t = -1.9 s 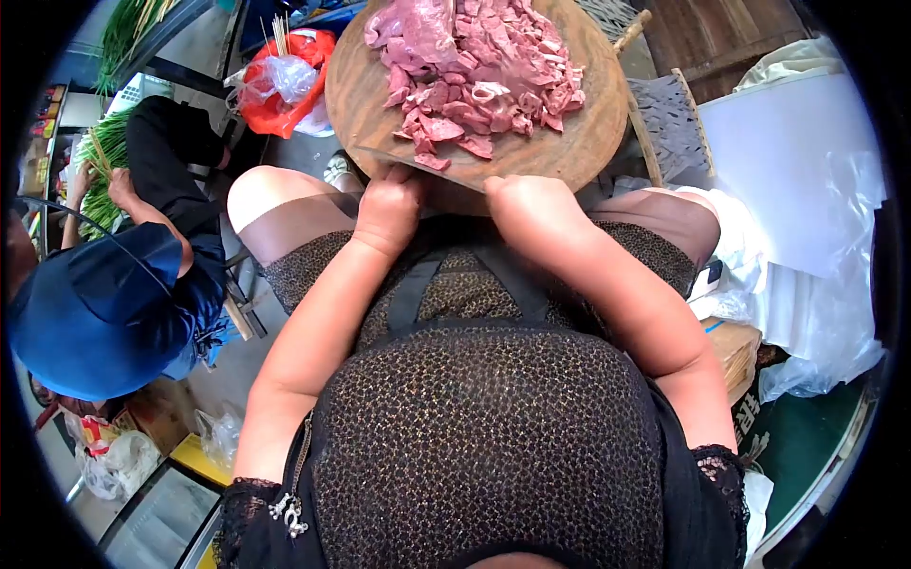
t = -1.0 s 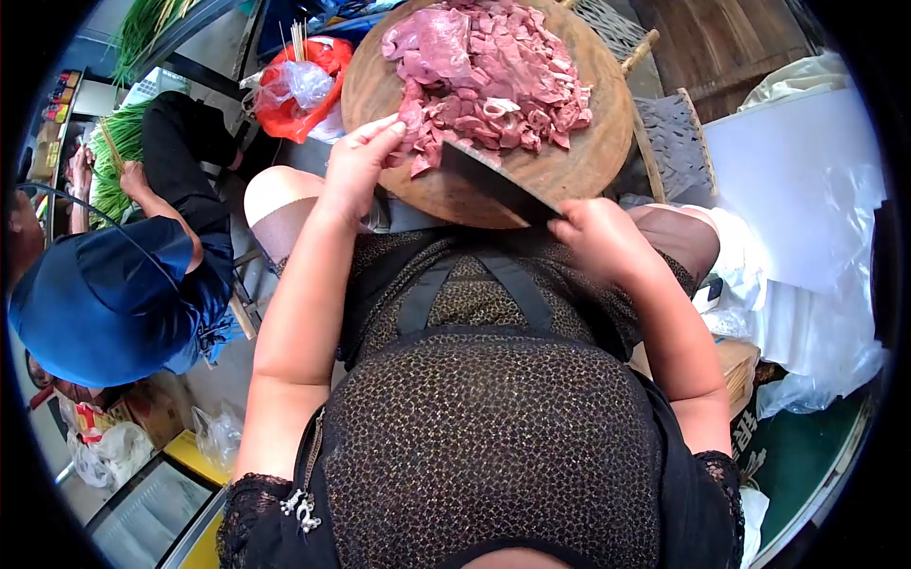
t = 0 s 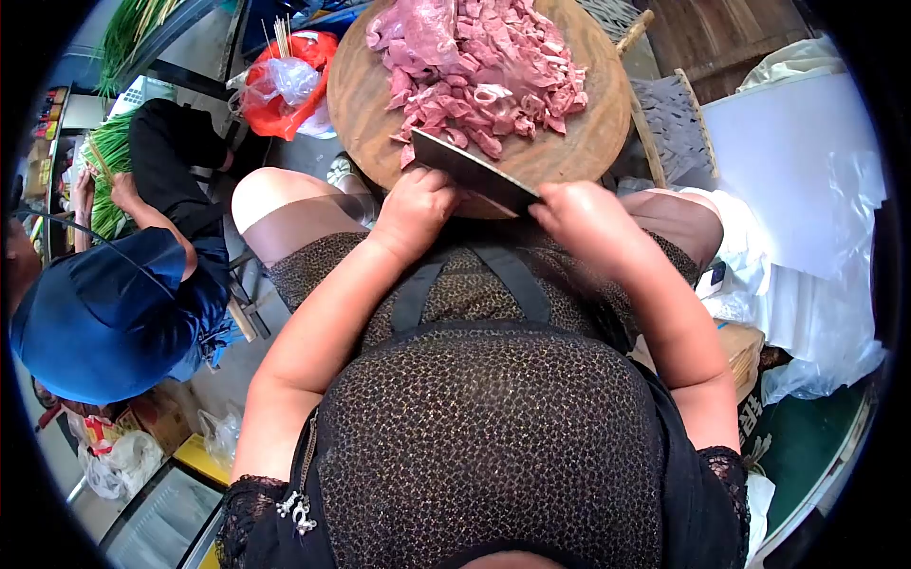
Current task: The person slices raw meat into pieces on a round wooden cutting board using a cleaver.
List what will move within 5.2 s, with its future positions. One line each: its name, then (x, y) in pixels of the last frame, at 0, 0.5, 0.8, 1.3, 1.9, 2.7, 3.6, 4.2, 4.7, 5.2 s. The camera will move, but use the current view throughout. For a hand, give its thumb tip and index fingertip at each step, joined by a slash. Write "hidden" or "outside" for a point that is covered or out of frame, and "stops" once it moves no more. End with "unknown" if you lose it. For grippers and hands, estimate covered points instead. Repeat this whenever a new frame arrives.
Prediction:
steel cleaver: (475, 174) (542, 100) (527, 142) (508, 135) (510, 145) (498, 104) (510, 116) (510, 138) (497, 168) (466, 141)
large wedge-shaped chunk of raw meat: (421, 31) (421, 31) (421, 31) (425, 28) (382, 4) (436, 125) (392, 101) (365, 88) stops
small chunk of raw meat: hidden hidden hidden hidden hidden hidden (418, 55) (467, 156) (471, 151) (466, 158)
pile of raw meat slices: (501, 77) (491, 77) (506, 65) (510, 55) (499, 53) (485, 41) (493, 71) stops
left hand: (453, 200)/(457, 192) (446, 120)/(427, 87) (409, 67)/(413, 45) (412, 46)/(402, 26) (383, 28)/(366, 9) (437, 156)/(401, 108) (401, 61)/(409, 39) (453, 167)/(452, 136) (463, 165)/(469, 152) (458, 178)/(476, 159)
right hand: (538, 211)/(550, 212) (578, 167)/(576, 166) (574, 198)/(573, 194) (561, 181)/(569, 184) (563, 187)/(570, 191) (550, 138)/(559, 139) (564, 159)/(572, 161) (576, 194)/(569, 180) (572, 214)/(571, 202) (534, 178)/(533, 178)

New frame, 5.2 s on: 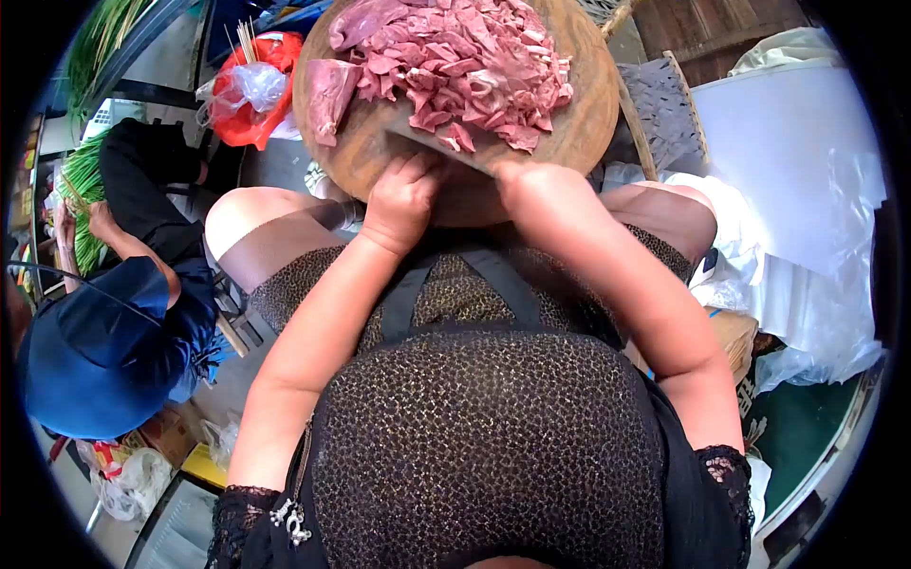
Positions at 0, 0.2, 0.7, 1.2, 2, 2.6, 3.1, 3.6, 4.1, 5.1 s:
steel cleaver: (441, 148) (470, 155) (463, 174) (473, 175) (453, 150) (473, 186) (448, 145) (461, 176) (454, 162) (475, 122)
pile of raw meat slices: (470, 67) (470, 67) (470, 67) (470, 67) (470, 67) (470, 67) (470, 67) (470, 67) (470, 67) (460, 48)
left hand: (435, 186)/(453, 165) (437, 184)/(451, 168) (441, 180)/(450, 161) (435, 181)/(444, 170) (433, 182)/(442, 169) (437, 177)/(445, 164) (425, 182)/(437, 172) (427, 183)/(437, 174) (421, 188)/(433, 175) (414, 157)/(428, 148)
right hand: (516, 185)/(516, 184) (542, 199)/(541, 197) (547, 223)/(545, 216) (548, 223)/(552, 219) (530, 200)/(532, 199) (557, 236)/(557, 231) (524, 199)/(528, 198) (539, 222)/(544, 227) (529, 212)/(538, 211) (544, 164)/(554, 157)

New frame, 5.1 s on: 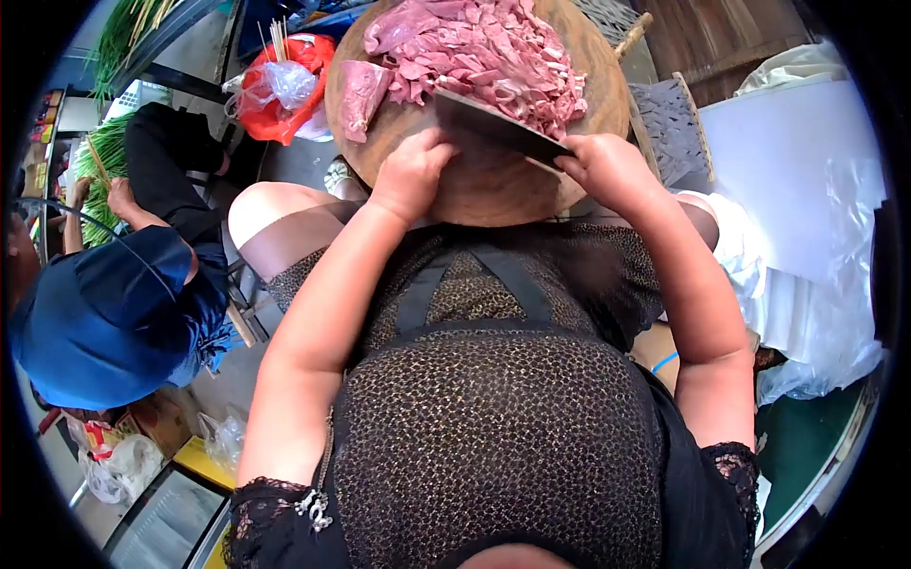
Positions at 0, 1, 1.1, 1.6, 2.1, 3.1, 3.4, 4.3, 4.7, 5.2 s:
steel cleaver: (498, 128) (503, 137) (499, 143) (487, 179) (487, 180) (451, 149) (439, 140) (483, 175) (462, 160) (445, 145)
large wedge-shaped chunk of raw meat: (362, 95) (447, 167) (445, 176) (455, 157) (454, 153) (460, 153) (455, 159) (455, 155) stops
left hand: (440, 158)/(453, 151) (457, 191)/(426, 137) (436, 178)/(428, 149) (462, 185)/(472, 163) (463, 191)/(472, 164) (465, 179)/(465, 159) (466, 177)/(464, 160) (464, 185)/(468, 159) (462, 183)/(465, 159) (464, 175)/(465, 159)
right hand: (560, 169)/(568, 164) (555, 183)/(555, 175) (561, 197)/(558, 183) (563, 238)/(556, 212) (572, 237)/(561, 210) (530, 191)/(530, 193) (512, 180)/(515, 184) (566, 223)/(567, 220) (548, 203)/(549, 206) (526, 186)/(526, 190)

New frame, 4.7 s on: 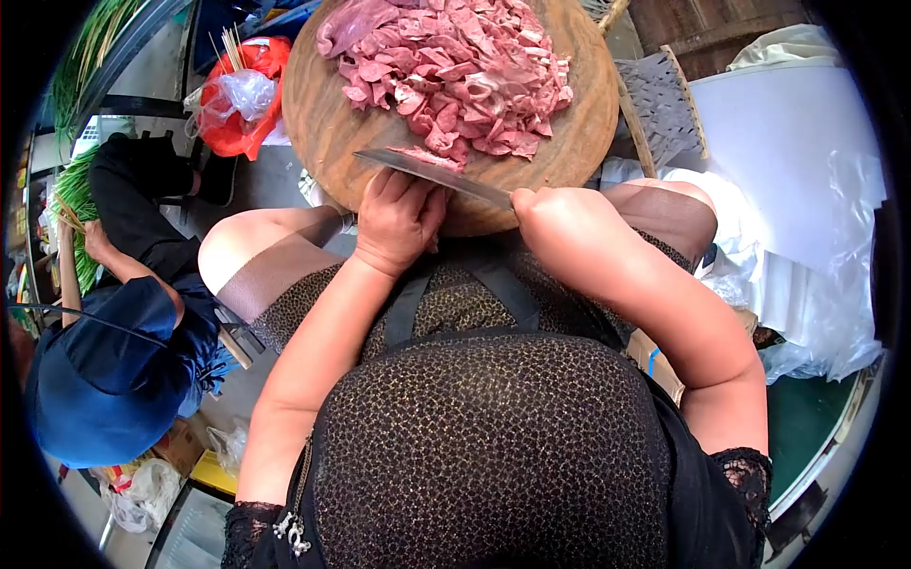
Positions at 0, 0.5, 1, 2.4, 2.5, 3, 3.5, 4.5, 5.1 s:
steel cleaver: (434, 175) (413, 162) (409, 143) (373, 157) (371, 150) (457, 198) (433, 187) (433, 163) (433, 196)
large wedge-shaped chunk of raw meat: (424, 162) (425, 158) (424, 170) (424, 182) (427, 195) (426, 191) (424, 189) (425, 193) (425, 207)
left hand: (438, 195)/(439, 169) (439, 187)/(439, 169) (441, 205)/(438, 175) (439, 205)/(435, 174) (441, 216)/(435, 177) (437, 250)/(438, 180) (440, 250)/(428, 178) (430, 252)/(429, 186) (433, 249)/(430, 188)
right hand: (534, 218)/(535, 219) (507, 201)/(508, 203) (473, 177)/(477, 177) (459, 196)/(462, 194) (453, 190)/(458, 188) (548, 244)/(551, 239) (528, 236)/(529, 236) (517, 205)/(518, 198) (533, 239)/(532, 236)

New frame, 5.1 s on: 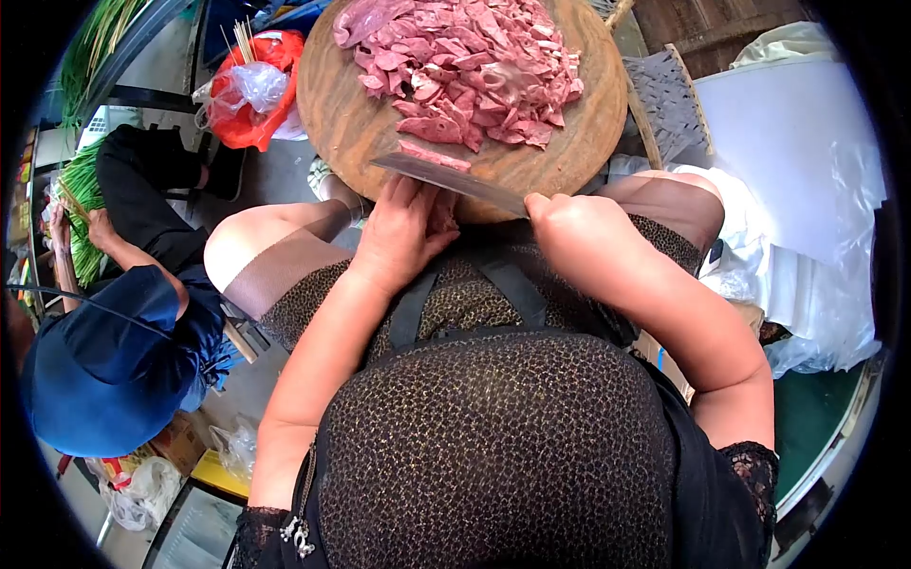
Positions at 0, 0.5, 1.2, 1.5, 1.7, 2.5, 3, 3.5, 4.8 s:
steel cleaver: (451, 179) (399, 155) (468, 186) (467, 191) (458, 186) (370, 138) (457, 178) (444, 181) (464, 198)
large wedge-shaped chunk of raw meat: (441, 192) (442, 192) (440, 184) (439, 186) (439, 184) (439, 192) (435, 175) (433, 169) (433, 177)
right hand: (550, 222)/(549, 220) (487, 192)/(493, 194) (559, 225)/(559, 216) (566, 232)/(565, 227) (558, 223)/(553, 218) (455, 175)/(458, 169) (546, 217)/(540, 200) (544, 222)/(543, 218) (565, 239)/(567, 235)

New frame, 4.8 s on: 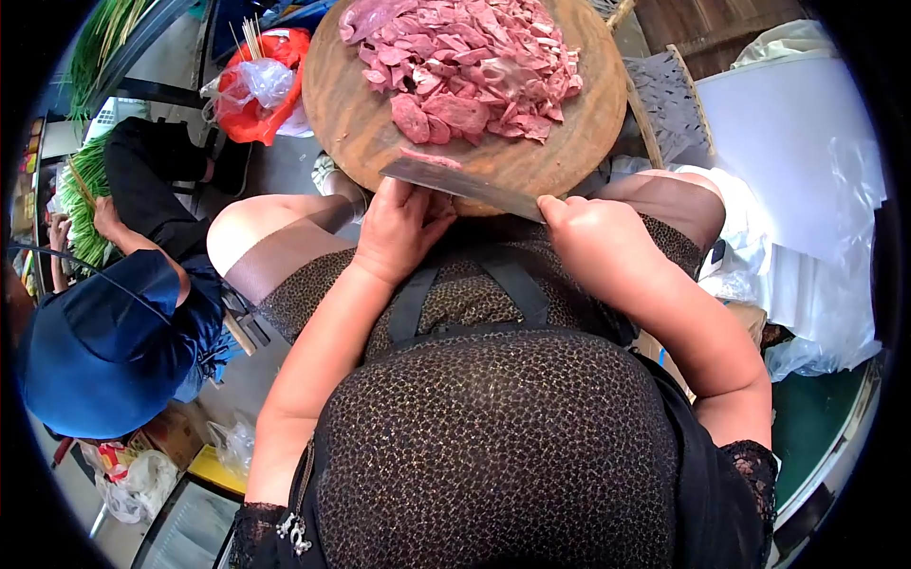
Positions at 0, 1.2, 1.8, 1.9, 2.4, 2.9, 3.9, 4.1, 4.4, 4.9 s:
steel cleaver: (463, 186) (445, 147) (453, 186) (440, 181) (382, 164) (468, 145) (423, 158) (382, 149) (389, 97) (455, 180)
large wedge-shaped chunk of raw meat: (433, 168) (435, 174) (431, 168) (430, 167) (426, 169) (426, 158) (420, 154) (418, 152) (421, 158) (424, 158)
left hand: (444, 217)/(438, 177) (442, 217)/(440, 176) (444, 212)/(441, 178) (443, 213)/(440, 179) (444, 213)/(438, 181) (439, 199)/(438, 162) (438, 193)/(434, 167) (438, 196)/(435, 168) stops
right hand: (563, 228)/(564, 224) (509, 184)/(508, 168) (551, 224)/(547, 215) (536, 215)/(538, 218) (463, 191)/(467, 195) (547, 188)/(546, 183) (518, 190)/(521, 194) (469, 177)/(475, 183) (462, 150)/(462, 138) (545, 216)/(544, 207)

